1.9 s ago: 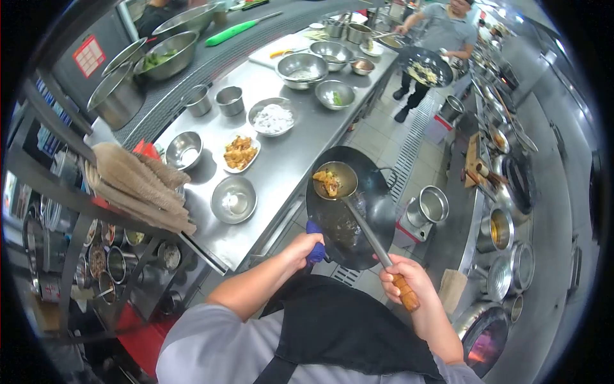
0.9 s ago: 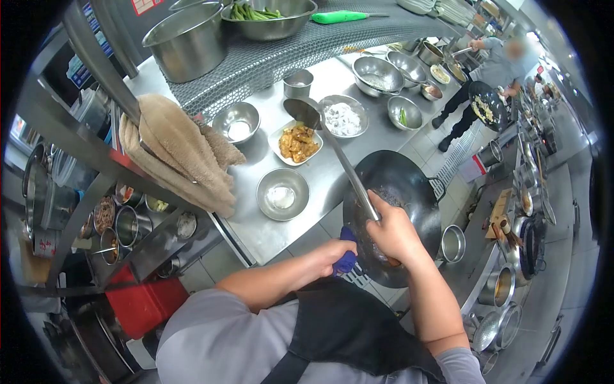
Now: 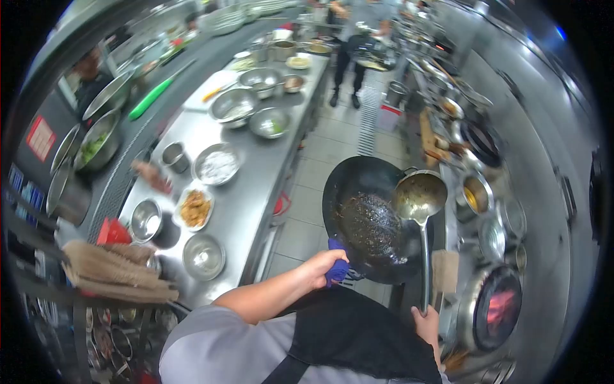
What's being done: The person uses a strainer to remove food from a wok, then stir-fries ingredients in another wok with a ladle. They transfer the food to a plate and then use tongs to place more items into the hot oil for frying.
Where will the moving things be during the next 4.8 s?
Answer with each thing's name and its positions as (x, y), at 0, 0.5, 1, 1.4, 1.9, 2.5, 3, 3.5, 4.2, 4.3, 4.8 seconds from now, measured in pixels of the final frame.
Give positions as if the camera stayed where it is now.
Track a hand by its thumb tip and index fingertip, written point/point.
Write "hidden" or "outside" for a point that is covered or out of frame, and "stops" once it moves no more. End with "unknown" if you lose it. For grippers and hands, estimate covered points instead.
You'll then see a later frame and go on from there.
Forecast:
black wok: (374, 219) (492, 281) (500, 307) stops
steel ladle with wooden handle: (424, 235) (480, 327) (534, 317) (539, 269) (533, 262) (525, 235) (532, 291) (537, 296) (523, 231) (527, 232) (538, 277)
blue cloth: (337, 266) (467, 289) (483, 309) (468, 293) (457, 275) stops
left hand: (347, 257)/(343, 258) (476, 289)/(473, 287) (490, 308)/(488, 308) (473, 296)/(469, 292) (451, 281)/(454, 275) (432, 287)/(427, 283) (404, 332)/(406, 333) (400, 327)/(402, 325) (371, 253)/(364, 252) (401, 254)/(392, 253) (492, 316)/(494, 314)
right hand: (408, 312)/(412, 314) (440, 366)/(436, 373) (499, 349)/(501, 346) (536, 296)/(536, 297) (537, 279)/(536, 282) (529, 247)/(526, 247) (531, 317)/(527, 313) (518, 331)/(526, 324) (526, 236)/(523, 236) (530, 240)/(527, 239) (533, 303)/(530, 297)

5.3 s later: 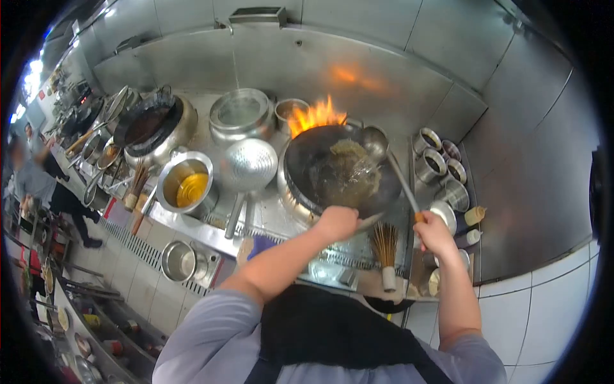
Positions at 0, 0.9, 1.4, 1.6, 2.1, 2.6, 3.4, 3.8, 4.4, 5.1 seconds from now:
steel ladle with wooden handle: (397, 175) (331, 195) (312, 197) (301, 191) (299, 185) (295, 198) (248, 168) (245, 208) (246, 200) (245, 201)
light bamboo wok brush: (386, 253) (393, 252) (346, 178) (332, 173) (342, 178) (375, 158) (335, 182) (326, 196) (340, 166) (331, 164)
left hand: (361, 222)/(351, 221) (306, 232)/(295, 211) (272, 227)/(275, 209) (264, 219)/(268, 204) (253, 211)/(264, 194) (246, 243)/(241, 244) (249, 235)/(241, 226) (241, 269)/(234, 263) (245, 264)/(234, 242) (270, 254)/(258, 232)
right hand: (416, 226)/(415, 226) (395, 267)/(401, 254) (367, 187)/(365, 178) (356, 182)/(349, 172) (367, 181)/(358, 172) (392, 189)/(394, 163) (370, 192)/(363, 183) (358, 191)/(358, 190) (354, 173)/(355, 174) (349, 175)/(350, 174)

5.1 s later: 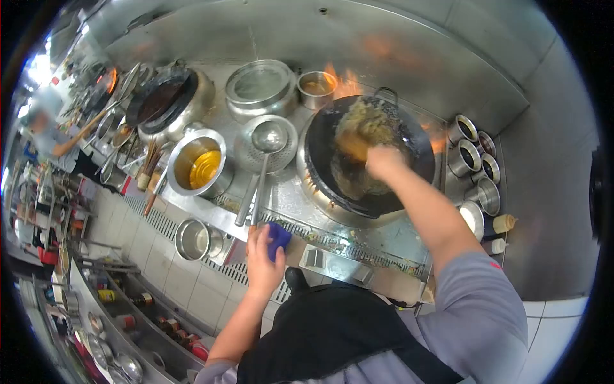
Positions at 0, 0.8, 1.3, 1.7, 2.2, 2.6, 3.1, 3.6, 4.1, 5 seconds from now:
black wok: (370, 156) (372, 175) (373, 161) (365, 105) (365, 164) (359, 148) stops
light bamboo wok brush: (357, 147) (430, 226) (465, 230) (438, 255) (414, 245) (414, 245) (414, 245) hidden hidden hidden
left hand: (278, 249)/(267, 227) (374, 249)/(362, 249) (392, 224)/(372, 225) (385, 126)/(359, 127) (393, 235)/(378, 234) (399, 265)/(402, 249) (254, 366)/(248, 360) outside (172, 357)/(170, 351) (110, 305)/(113, 304)
right hand: (376, 163)/(377, 162) (459, 243)/(452, 219) (479, 278)/(483, 250) (450, 286)/(456, 263) (397, 288)/(396, 275) (339, 300)/(341, 283) (339, 280)/(342, 274) (255, 301)/(252, 291) (268, 292)/(276, 285) (106, 205)/(116, 209)

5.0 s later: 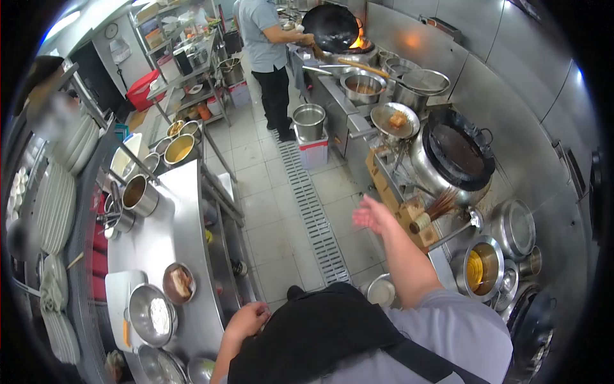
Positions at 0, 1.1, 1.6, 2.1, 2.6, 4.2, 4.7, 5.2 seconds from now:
mesh strainer with wire handle: (394, 121) (315, 108) (139, 256) (126, 274) (139, 233) (227, 143) (287, 140) (414, 95)
golden fried pork slab: (397, 120) (299, 104) (118, 254) (157, 324) stops
left hand: (268, 314)/(265, 308) (165, 319)/(171, 318) (190, 312)/(196, 312) (187, 301)/(192, 303) (216, 311)/(221, 310) outside outside (176, 369)/(175, 366)
right hand: (365, 195)/(360, 204) (358, 158)/(360, 163) (207, 266)/(210, 263) (187, 278)/(188, 274) (196, 257)/(198, 257) (274, 194)/(273, 198) (302, 206)/(307, 209) (382, 129)/(384, 133)

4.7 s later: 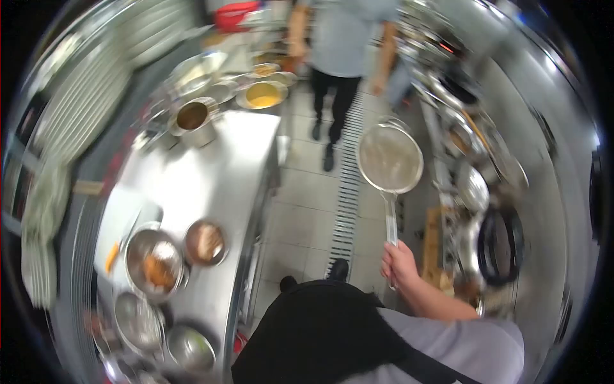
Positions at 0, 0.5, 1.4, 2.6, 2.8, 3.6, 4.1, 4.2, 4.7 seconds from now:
mesh strainer with wire handle: (390, 158) (501, 185) (473, 194) (473, 194) (473, 194) (473, 194) (495, 204) (520, 232) (509, 258)
steel bowl of floured food: hidden hidden (292, 175) (420, 162) (426, 163) (427, 166) (425, 166) (426, 169) (450, 184)
dark bamboo wok brush: hidden hidden (479, 286) (479, 286) (478, 302) (451, 312) stops
steel ladle with reddish wooden handle: hidden hidden (451, 327) (482, 305) stops
left hand: (157, 381)/(155, 376) (163, 333)/(162, 328) (296, 207)/(294, 203) (399, 148)/(399, 149) (407, 149)/(407, 150) (406, 155)/(408, 157) (404, 157)/(407, 159) (404, 159)/(407, 161) (428, 177)/(430, 179)
right hand: (388, 243)/(390, 249) (470, 205)/(470, 209) (399, 264)/(401, 265) (452, 313)/(463, 318) (452, 313)/(456, 322) (455, 246)/(446, 251) (480, 240)/(480, 241) (497, 265)/(497, 267) (496, 284)/(495, 285)

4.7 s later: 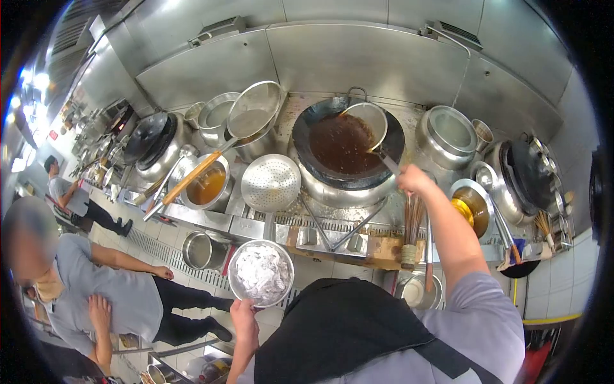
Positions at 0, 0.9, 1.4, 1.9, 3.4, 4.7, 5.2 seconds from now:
mesh strainer with wire handle: (363, 128) (380, 96) (356, 138) (323, 124) (337, 105) (332, 129) (425, 106)
steel bowl of floured food: (261, 273) (279, 246) (259, 251) (269, 241) (267, 241) (286, 232) (285, 234)
left hand: (252, 298)/(254, 291) (261, 270)/(263, 263) (244, 276)/(246, 270) (249, 267)/(252, 262) (245, 272)/(248, 266) (262, 258)/(266, 251) (263, 262)/(264, 258)
right hand: (400, 179)/(399, 177) (428, 154)/(426, 145) (398, 184)/(398, 186) (367, 172)/(369, 174) (392, 148)/(393, 149) (399, 186)/(398, 187) (458, 152)/(455, 148)

